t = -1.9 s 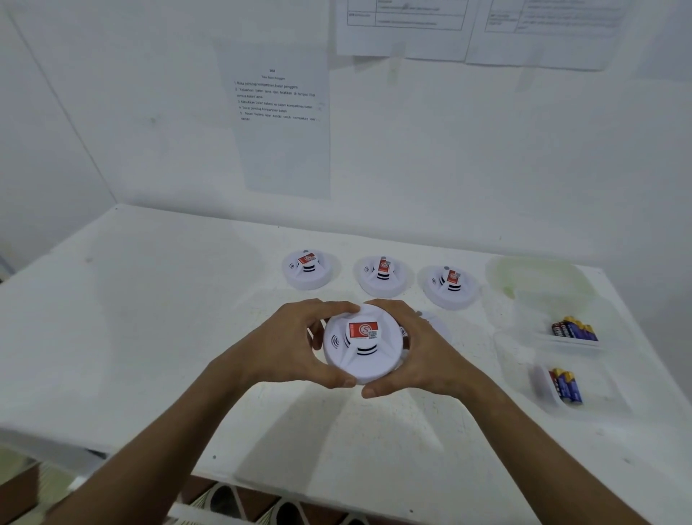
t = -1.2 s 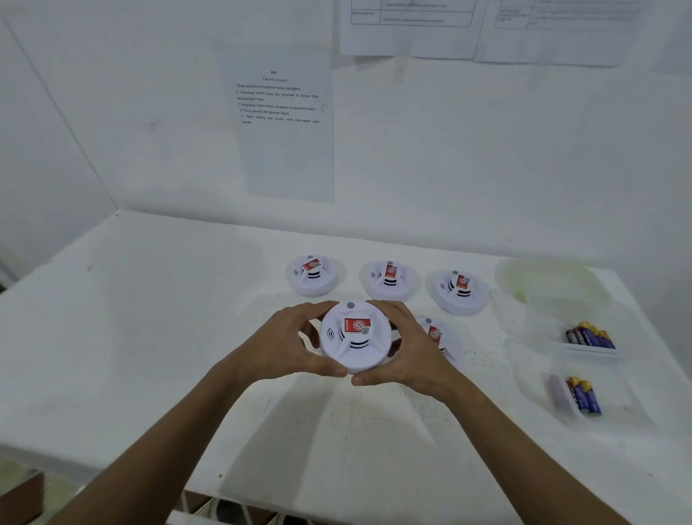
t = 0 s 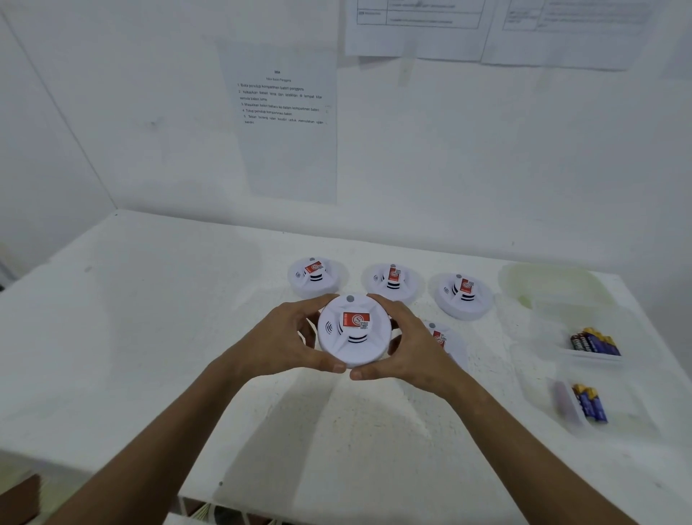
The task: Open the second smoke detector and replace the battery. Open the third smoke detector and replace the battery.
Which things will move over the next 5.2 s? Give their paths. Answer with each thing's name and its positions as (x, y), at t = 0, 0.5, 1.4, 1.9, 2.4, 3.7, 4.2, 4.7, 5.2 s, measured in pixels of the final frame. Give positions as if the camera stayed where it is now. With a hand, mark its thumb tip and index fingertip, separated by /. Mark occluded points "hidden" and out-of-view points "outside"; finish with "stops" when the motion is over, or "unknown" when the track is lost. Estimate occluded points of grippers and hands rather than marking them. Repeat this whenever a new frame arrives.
white smoke detector: (315, 276) (315, 276) (315, 276) (315, 276) (315, 276) (385, 266) (527, 299) (545, 315) (553, 324)
white mounting plate: hidden hidden hidden hidden hidden hidden (544, 291) (571, 311) (579, 322)
left hand: (346, 362)/(352, 305) (343, 360)/(349, 301) (342, 357)/(349, 309) (336, 363)/(343, 321) (312, 319)/(319, 279) (378, 288)/(371, 232) (513, 338)/(502, 257) (537, 337)/(535, 279) (555, 351)/(533, 301)
right hand: (350, 371)/(363, 298) (350, 367)/(363, 298) (346, 362)/(360, 309) (343, 369)/(356, 315) (338, 334)/(361, 283) (384, 302)/(389, 231) (531, 347)/(515, 273) (538, 369)/(531, 278) (538, 369)/(542, 291)

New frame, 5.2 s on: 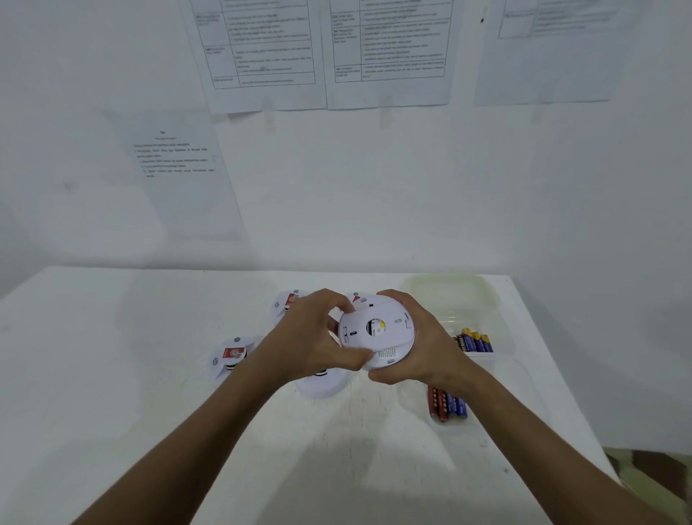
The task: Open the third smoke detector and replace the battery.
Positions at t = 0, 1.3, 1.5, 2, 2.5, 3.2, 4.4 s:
white smoke detector: (376, 331) (397, 351) (404, 346) (468, 358) (455, 379) (437, 373) (432, 368)
white mounting plate: (375, 327) (391, 348) (388, 339) (378, 401) (378, 427) stops
black AA battery: hidden hidden hidden (445, 354) (431, 378) (413, 370) (409, 365)
black AA battery: hidden hidden hidden (456, 357) (441, 378) (424, 373) (418, 368)
left hand: (370, 355)/(357, 312) (396, 380)/(378, 334) (394, 372)/(381, 332) (377, 430)/(366, 394) (398, 384)/(394, 354) (420, 394)/(421, 351) (407, 387)/(410, 356)
right hand: (372, 374)/(372, 302) (387, 391)/(391, 320) (393, 384)/(399, 316) (464, 410)/(463, 336) (452, 435)/(447, 351) (430, 420)/(430, 340) (429, 413)/(426, 338)

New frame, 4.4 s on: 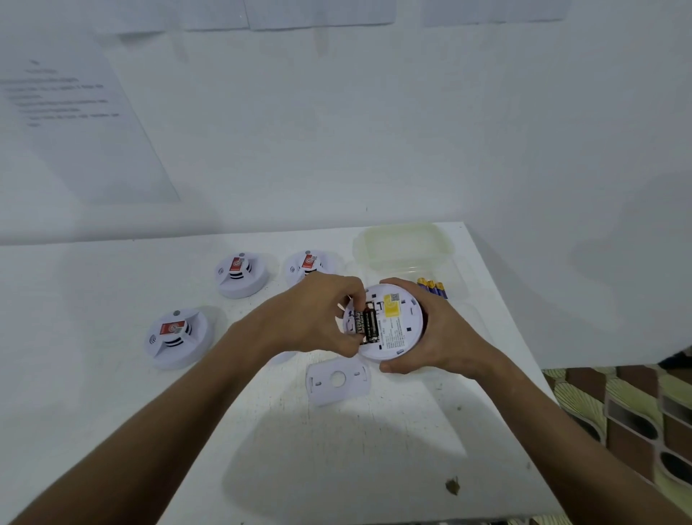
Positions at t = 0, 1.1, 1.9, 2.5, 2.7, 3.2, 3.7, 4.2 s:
white smoke detector: (385, 322) (408, 299) (504, 307) (496, 315) (491, 313) (478, 306) (481, 301) (499, 295)
black AA battery: (360, 322) (386, 298) (433, 347) (464, 356) stops
black AA battery: (371, 323) (397, 298) (489, 306) (481, 315) (479, 311) (463, 304) (466, 295) (436, 336)
left hand: (359, 343)/(361, 312) (393, 314)/(395, 295) (426, 324)/(423, 338) (488, 324)/(491, 298) (487, 325)/(485, 292) (473, 317)/(465, 284) (476, 302)/(466, 280) (448, 328)/(437, 318)
right hand: (384, 367)/(377, 292) (403, 340)/(402, 275) (500, 352)/(498, 283) (492, 361)/(490, 288) (488, 355)/(485, 283) (473, 347)/(472, 275) (477, 340)/(473, 272) (493, 337)/(497, 272)

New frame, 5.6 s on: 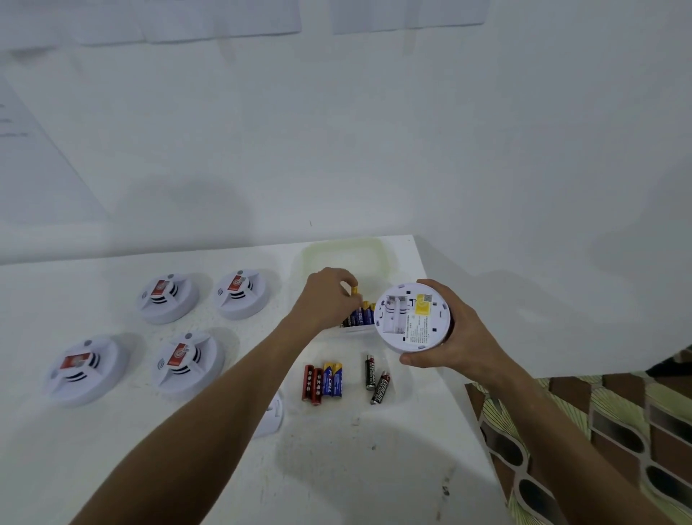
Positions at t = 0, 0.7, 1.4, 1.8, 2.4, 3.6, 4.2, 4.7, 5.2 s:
white smoke detector: (413, 317) (399, 322) (391, 324) (391, 312) (405, 303) (356, 323) (299, 350) (307, 353) (308, 360)
white mounting plate: (268, 416) (268, 416) (268, 416) (268, 416) (268, 416) (268, 416) (268, 416) (268, 416) (244, 417)
blue and yellow AA battery: (356, 298) (371, 320) (365, 316) (367, 308) (383, 299) (331, 323) (274, 358) (281, 357) (283, 366)
black AA battery: hidden hidden hidden hidden (349, 314) (342, 321) (284, 353) (293, 354) (294, 363)
left hand: (358, 294)/(355, 288) (370, 322)/(374, 315) (374, 339)/(363, 304) (355, 294)/(354, 294) (352, 320)/(340, 296) (344, 360)/(347, 291) (283, 393)/(285, 332) (247, 432)/(242, 366) (242, 451)/(222, 421)
right hand: (405, 362)/(412, 292) (390, 367)/(393, 296) (387, 373)/(386, 298) (385, 358)/(387, 285) (400, 346)/(403, 279) (353, 372)/(351, 293) (305, 400)/(295, 319) (309, 409)/(299, 324) (314, 414)/(298, 334)

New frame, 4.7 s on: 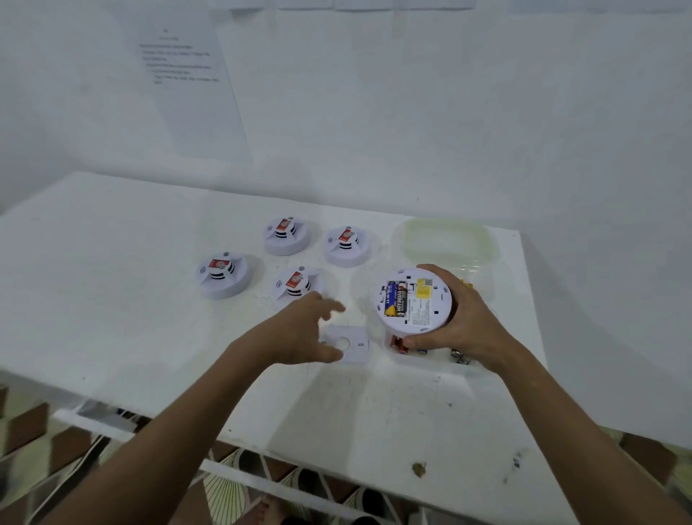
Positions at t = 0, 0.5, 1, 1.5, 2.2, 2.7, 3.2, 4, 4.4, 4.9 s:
white smoke detector: (414, 301) (416, 306) (389, 301) (329, 287) (270, 267) (253, 262) (247, 265) (235, 261) (228, 255) (215, 253)
white mounting plate: (343, 344) (335, 347) (341, 285) (325, 285) (274, 266) (259, 262) (254, 265) (249, 262) hidden hidden
blue and yellow AA battery: (390, 299) (392, 305) (364, 308) hidden hidden hidden hidden hidden hidden hidden
black AA battery: (401, 299) (403, 305) (375, 307) hidden hidden hidden hidden hidden hidden hidden
left hand: (346, 353)/(348, 302) (336, 369)/(319, 343) (343, 310)/(327, 272) (319, 309)/(315, 259) (266, 283)/(272, 244) (239, 280)/(255, 240) (222, 286)/(248, 246) (206, 277)/(224, 226) (192, 266)/(207, 223) (189, 281)/(211, 226)
right hand: (407, 348)/(411, 276) (412, 353)/(411, 283) (384, 349)/(383, 272) (323, 330)/(326, 257) (259, 306)/(276, 241) (238, 297)/(264, 239) (239, 304)/(251, 241) (224, 297)/(243, 230) (214, 286)/(239, 224) (216, 296)/(230, 233)

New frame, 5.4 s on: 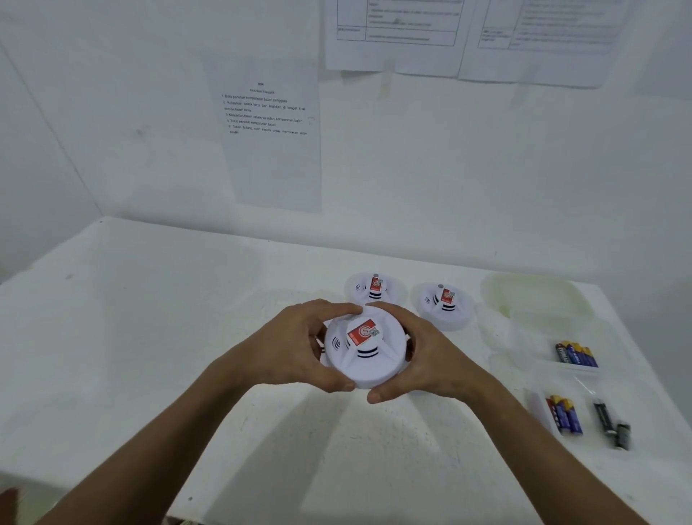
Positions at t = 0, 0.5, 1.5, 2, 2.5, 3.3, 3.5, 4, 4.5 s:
white smoke detector: (365, 345) (347, 335) (329, 262) (326, 266) (327, 269) (324, 269) (322, 268) (316, 266) (313, 283)
left hand: (359, 383)/(372, 310) (330, 371)/(350, 301) (318, 293)/(322, 231) (317, 293)/(323, 242) (317, 295)/(322, 243) (314, 293)/(320, 245) (313, 292)/(318, 244) (310, 287)/(315, 247) (306, 305)/(309, 272)
right hand: (368, 394)/(363, 311) (349, 380)/(349, 300) (332, 298)/(337, 237) (329, 301)/(335, 244) (327, 302)/(335, 247) (324, 300)/(332, 248) (324, 300)/(330, 247) (319, 297)/(324, 254) (315, 309)/(324, 272)

